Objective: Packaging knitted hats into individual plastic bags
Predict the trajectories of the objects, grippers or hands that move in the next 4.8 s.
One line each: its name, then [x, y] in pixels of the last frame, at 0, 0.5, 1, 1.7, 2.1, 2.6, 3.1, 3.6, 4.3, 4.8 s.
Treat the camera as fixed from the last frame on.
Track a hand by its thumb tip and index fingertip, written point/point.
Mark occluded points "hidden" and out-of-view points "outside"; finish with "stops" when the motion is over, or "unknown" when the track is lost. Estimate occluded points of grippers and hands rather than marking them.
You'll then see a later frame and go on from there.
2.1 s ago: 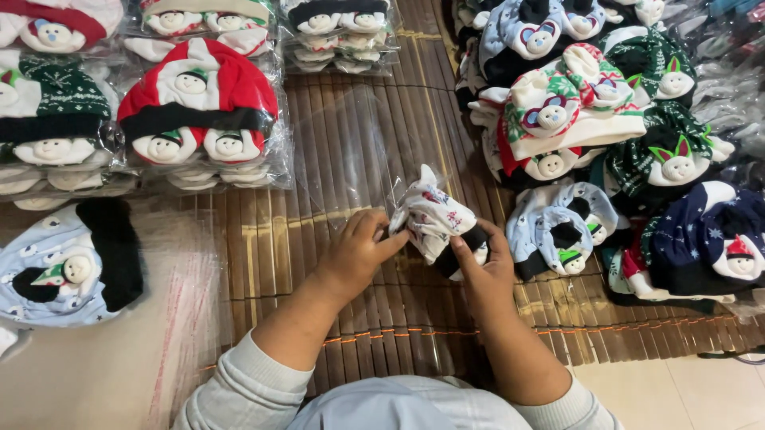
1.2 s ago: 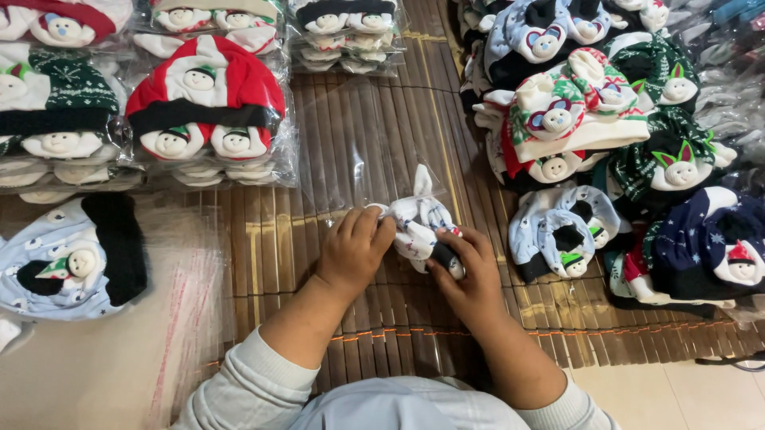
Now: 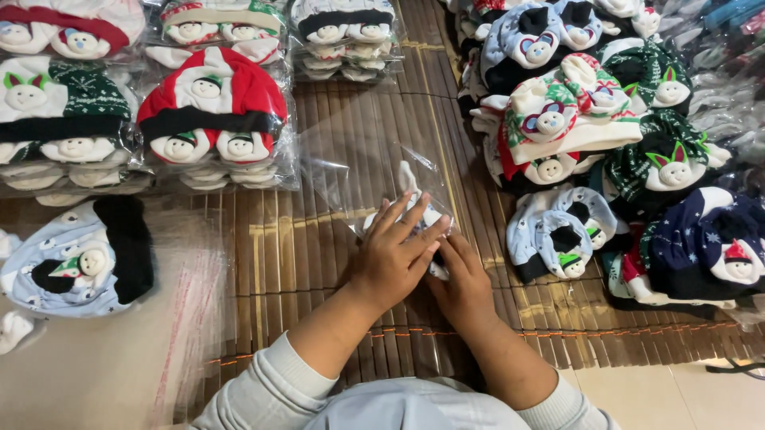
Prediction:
white patterned baby hat set with black band: [416, 217] [419, 218] [428, 211] [412, 210] [412, 209] [406, 197] [393, 177] [396, 180] [393, 175] [390, 181]
clear plastic bag: [380, 179] [382, 192] [405, 192] [402, 203] [401, 204] [401, 203] [399, 199] [400, 202] [399, 202] [395, 215]
left hand: [439, 239]/[451, 217] [440, 242]/[452, 220] [467, 256]/[478, 228] [455, 260]/[463, 230] [458, 273]/[470, 249] [458, 270]/[469, 245] [456, 272]/[468, 250] [457, 277]/[465, 251] [350, 217]/[327, 198] [336, 218]/[318, 190]
right hand: [425, 268]/[436, 239] [457, 260]/[454, 233] [451, 245]/[459, 227] [416, 257]/[437, 219] [409, 259]/[397, 231] [401, 246]/[395, 216] [381, 230]/[383, 192] [396, 253]/[389, 218] [471, 198]/[471, 197] [458, 214]/[459, 220]

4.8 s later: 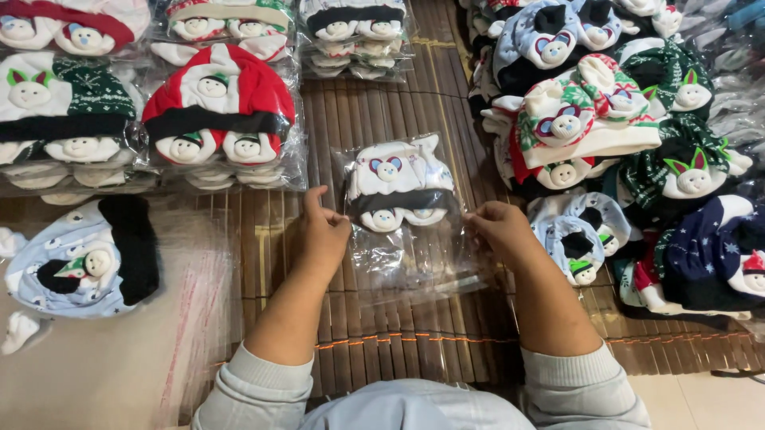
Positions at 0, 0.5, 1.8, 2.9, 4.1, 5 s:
clear plastic bag: [404, 220] [409, 228] [407, 236] [406, 230] stops
left hand: [344, 222]/[326, 193] [393, 176]/[392, 145] [399, 194]/[396, 156] [410, 208]/[382, 152] [348, 245]/[333, 225] [342, 247]/[334, 237]
right hand: [468, 219]/[469, 226] [422, 176]/[418, 159] [406, 191]/[403, 157] [411, 209]/[419, 161] [463, 233]/[463, 231] [461, 242]/[463, 239]

